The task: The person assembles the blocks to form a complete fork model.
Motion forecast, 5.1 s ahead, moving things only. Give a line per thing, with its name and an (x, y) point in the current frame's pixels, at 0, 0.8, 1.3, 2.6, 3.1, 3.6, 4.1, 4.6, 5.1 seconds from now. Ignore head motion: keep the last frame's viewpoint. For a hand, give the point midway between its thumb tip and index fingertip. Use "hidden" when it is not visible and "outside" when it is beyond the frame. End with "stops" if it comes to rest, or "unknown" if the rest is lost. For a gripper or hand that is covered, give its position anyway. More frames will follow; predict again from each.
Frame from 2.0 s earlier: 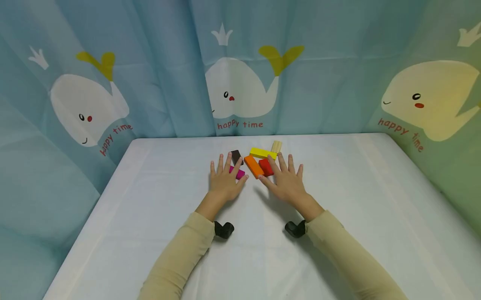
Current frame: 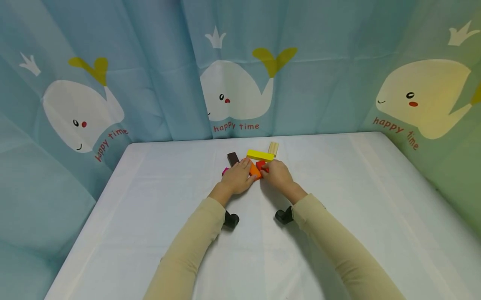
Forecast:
red block: (263, 168) (266, 175) (268, 180) (270, 194) (271, 198) (271, 202) (271, 206) (270, 208) (268, 211)
orange block: (253, 170) (255, 174) (254, 175) (254, 179) (254, 180) (255, 182) (256, 184) (257, 185) (259, 187)
left hand: (263, 169) (264, 174) (265, 176) (265, 181) unknown
right hand: (271, 172) (276, 180) (278, 185) (279, 199) (280, 202) (280, 208) (281, 212) (279, 214) (278, 218)

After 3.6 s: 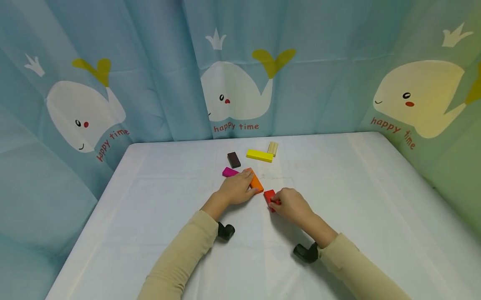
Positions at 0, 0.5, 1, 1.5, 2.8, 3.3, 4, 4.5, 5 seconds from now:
red block: (271, 200) (270, 204) (269, 206) (268, 209) (265, 214) (264, 216) (263, 218) stops
orange block: (255, 181) (256, 183) (257, 184) (259, 186) (260, 188) (261, 189) stops
left hand: (265, 182) (266, 183) (268, 185) (269, 186) (271, 190) stops
right hand: (280, 207) (280, 210) (279, 212) (278, 216) (274, 223) (273, 224) (271, 226) stops

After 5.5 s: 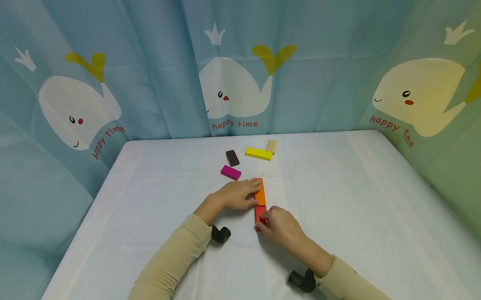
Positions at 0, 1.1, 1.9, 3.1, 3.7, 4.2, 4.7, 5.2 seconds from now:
right hand: (269, 227) (270, 225) (272, 205) (276, 177) (275, 172) (275, 168) (278, 160) (279, 157)

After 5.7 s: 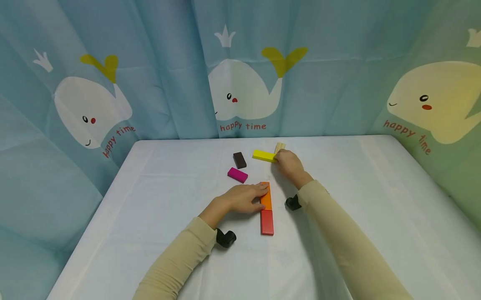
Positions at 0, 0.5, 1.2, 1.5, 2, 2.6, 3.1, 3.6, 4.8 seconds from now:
yellow block: (266, 157) (266, 157) (266, 159) (265, 160) (265, 161) (264, 164) (263, 166) (264, 167) (262, 171)
right hand: (285, 161) (287, 163) (286, 164) (286, 165) (285, 165) (285, 168) (284, 169) (284, 171) (283, 174)

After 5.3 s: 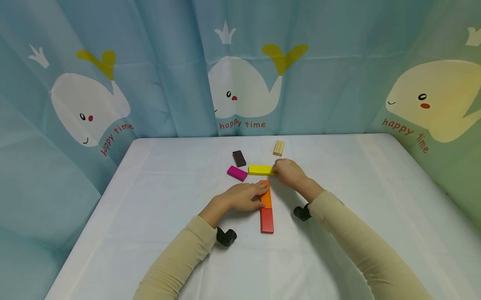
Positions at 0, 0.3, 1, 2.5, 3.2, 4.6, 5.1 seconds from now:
right hand: (283, 174) (283, 174) (285, 179) (285, 182) (285, 182) (282, 165) (289, 160)

